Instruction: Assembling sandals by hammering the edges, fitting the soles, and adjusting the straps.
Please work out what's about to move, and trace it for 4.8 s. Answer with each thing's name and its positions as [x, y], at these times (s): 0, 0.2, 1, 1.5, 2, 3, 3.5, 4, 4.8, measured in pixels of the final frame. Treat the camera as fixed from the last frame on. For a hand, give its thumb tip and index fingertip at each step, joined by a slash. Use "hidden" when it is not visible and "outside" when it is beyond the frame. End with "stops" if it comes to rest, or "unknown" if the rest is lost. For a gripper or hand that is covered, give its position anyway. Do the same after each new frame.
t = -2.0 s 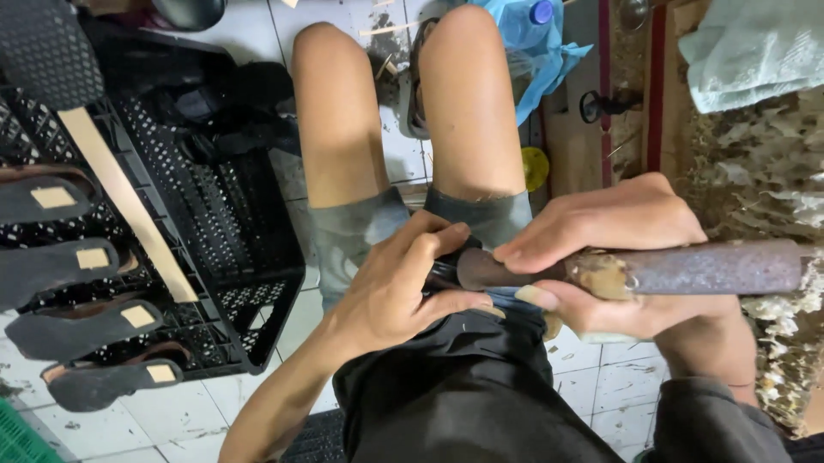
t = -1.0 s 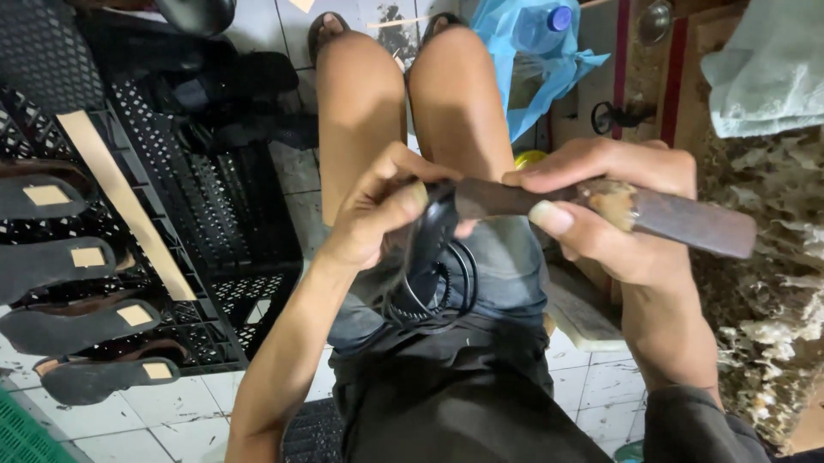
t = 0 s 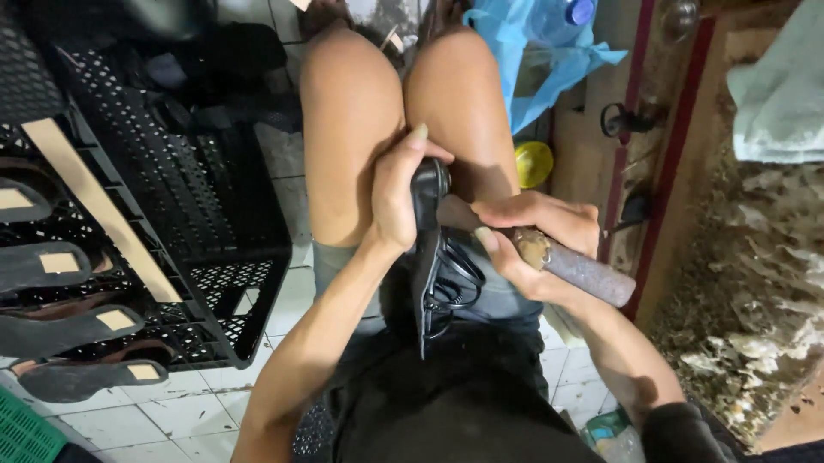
hammer with black handle: [534, 250] [532, 250] [559, 316] [535, 312] [544, 307] [539, 325] [534, 341] [544, 352] [572, 324]
black strappy heeled sandal: [431, 257] [430, 256] [445, 283] [441, 274] [442, 275] [440, 277] [439, 283] [441, 282] [384, 377]
left hand: [415, 128]/[452, 153] [412, 131]/[449, 157] [459, 288]/[441, 176] [461, 267]/[445, 162] [463, 272]/[446, 169] [451, 288]/[450, 175] [455, 303]/[455, 180] [451, 321]/[435, 188] [420, 362]/[453, 313]
right hand: [482, 227]/[476, 209] [482, 233]/[477, 216] [516, 305]/[514, 282] [500, 291]/[496, 274] [506, 293]/[502, 275] [497, 305]/[495, 290] [493, 323]/[489, 309] [498, 342]/[494, 322] [465, 364]/[457, 341]

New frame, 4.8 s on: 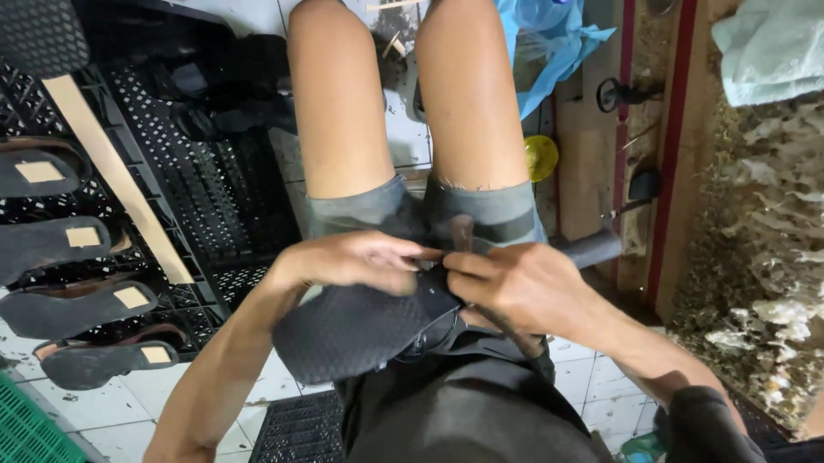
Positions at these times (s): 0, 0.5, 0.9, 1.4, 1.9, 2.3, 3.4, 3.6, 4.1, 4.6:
hammer with black handle: [566, 255] [504, 275] [564, 233] [560, 213] [552, 211] [573, 221] [578, 201] [563, 179] [579, 173] [572, 183]
black strappy heeled sandal: [380, 315] [427, 170] [431, 180] [436, 167] [427, 183] [443, 181] [437, 173] [432, 174] [439, 171] [434, 177]
left hand: [413, 290]/[450, 260] [424, 236]/[425, 170] [444, 210]/[440, 190] [454, 203]/[440, 175] [440, 200]/[439, 197] [428, 247]/[441, 172] [451, 192]/[451, 177] [448, 194]/[449, 179] [454, 186]/[452, 167] [452, 185]/[447, 175]
right hand: [461, 304]/[452, 279] [452, 262]/[466, 247] [516, 229]/[519, 206] [507, 209]/[512, 193] [502, 200]/[503, 181] [527, 214]/[523, 198] [523, 198]/[522, 184] [510, 183]/[508, 169] [516, 185]/[517, 155] [512, 187]/[515, 161]

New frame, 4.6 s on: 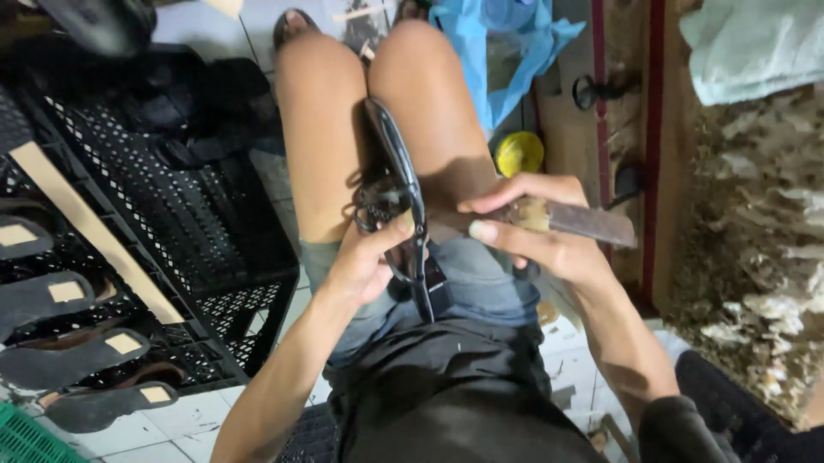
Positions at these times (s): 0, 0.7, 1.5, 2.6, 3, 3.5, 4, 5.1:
black strappy heeled sandal: [399, 206] [396, 206] [364, 217] [447, 278] [409, 220] [437, 199] [421, 176] [438, 235]
left hand: [417, 213]/[413, 201] [409, 212]/[408, 209] [376, 253]/[377, 173] [424, 250]/[406, 252] [386, 220]/[365, 173] [336, 201]/[372, 173] [411, 202]/[380, 153] [446, 242]/[434, 233]
right hand: [470, 224]/[472, 195] [463, 225]/[466, 194] outside [451, 234]/[451, 217] [451, 248]/[465, 226] [473, 202]/[483, 181] [445, 235]/[466, 196] [440, 215]/[443, 210]

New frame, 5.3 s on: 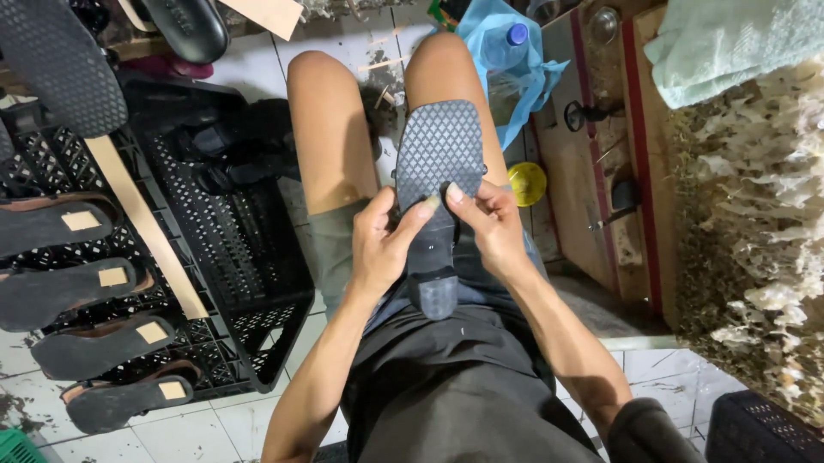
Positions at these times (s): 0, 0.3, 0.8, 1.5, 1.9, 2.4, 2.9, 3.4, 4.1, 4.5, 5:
black strappy heeled sandal: [438, 206] [436, 204] [506, 179] [509, 171] [439, 168] [455, 182] [453, 164] [392, 123] [321, 31] [343, 21] [449, 146]
black strappy heeled sandal: [191, 26] [191, 26] [191, 26] [191, 26] [191, 26] [191, 26] [191, 26] [191, 26] outside outside outside
left hand: [433, 207]/[420, 212] [435, 224]/[417, 203] [463, 274]/[472, 231] [466, 282]/[465, 229] [402, 216]/[425, 206] [412, 203]/[409, 243] [372, 209]/[364, 184] [402, 201]/[394, 179] outside outside [248, 28]/outside
right hand: [447, 187]/[444, 192] [435, 218]/[448, 203] [520, 193]/[495, 188] [501, 193]/[496, 173] [456, 191]/[458, 195] [424, 230]/[414, 220] [440, 239]/[436, 228] [422, 226]/[428, 204] [350, 169]/[388, 89] [360, 156]/[400, 72] [435, 170]/[542, 94]

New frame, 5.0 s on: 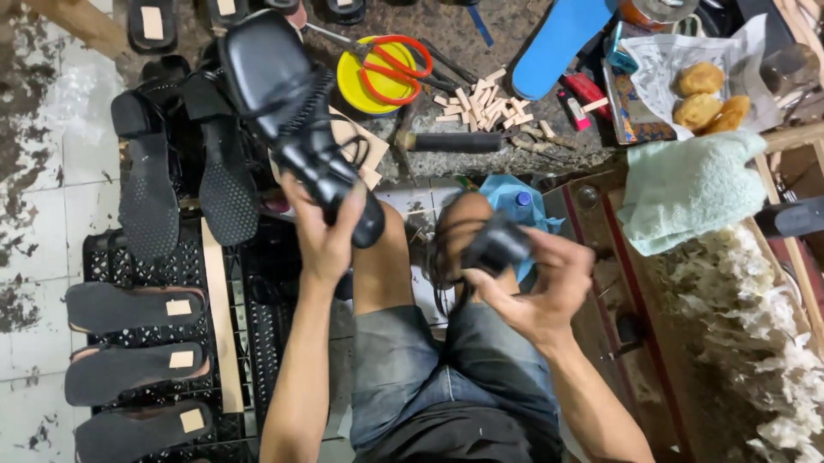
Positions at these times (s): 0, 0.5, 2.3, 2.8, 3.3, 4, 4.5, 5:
black strappy heeled sandal: [479, 255] [501, 266] hidden hidden hidden hidden hidden hidden
black strappy heeled sandal: [299, 126] [507, 156] hidden hidden hidden hidden hidden hidden
black heeled sandal sole: hidden hidden hidden hidden hidden outside [805, 102] outside
left hand: [374, 189]/[321, 157] [509, 288]/[469, 210] outside outside unknown
right hand: [470, 269]/[533, 228] [502, 237]/[564, 219] outside unknown

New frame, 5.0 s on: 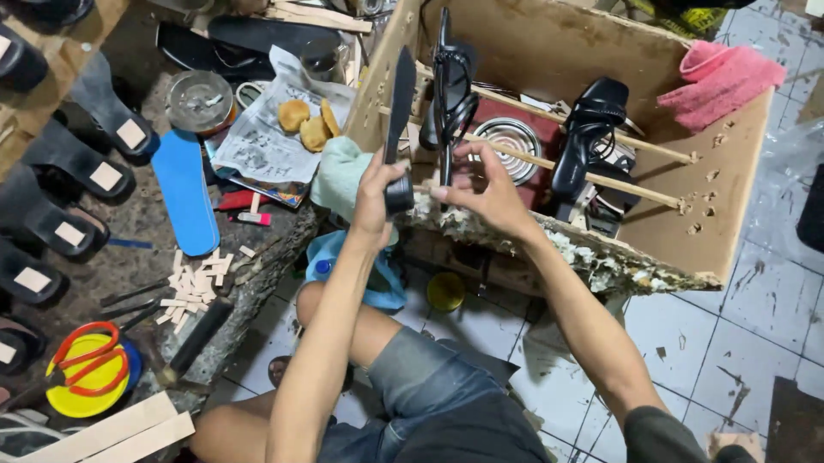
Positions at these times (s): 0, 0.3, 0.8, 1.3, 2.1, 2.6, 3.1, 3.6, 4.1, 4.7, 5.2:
black strappy sandal upper: [449, 100] [432, 63] [435, 55] [466, 53] [673, 78] [622, 95] [610, 93] stops
black heeled sandal sole: [400, 126] [410, 97] [398, 107] [422, 101] [441, 90] [449, 83] stops
black heeled sandal sole: [444, 100] [444, 100] [454, 80] [493, 97] [496, 103] [496, 103] [496, 99] stops
black strappy sandal upper: [588, 135] [588, 135] [588, 135] [588, 135] [588, 135] [588, 135] [553, 132] [560, 87] [559, 90] stops
left hand: [403, 167]/[402, 142] [445, 132]/[428, 112] [439, 124]/[420, 101] [460, 123]/[442, 100] [465, 118]/[431, 99] [457, 143]/[444, 117] [467, 169]/[496, 118] [481, 164]/[497, 129] [471, 156]/[497, 130] stops
right hand: [434, 199]/[456, 157] [418, 168]/[434, 134] [436, 150]/[436, 117] [471, 163]/[475, 122] [602, 165]/[646, 139] [559, 175]/[596, 153] [570, 152]/[566, 100] [585, 87]/[593, 53] [547, 110]/[560, 84] stops

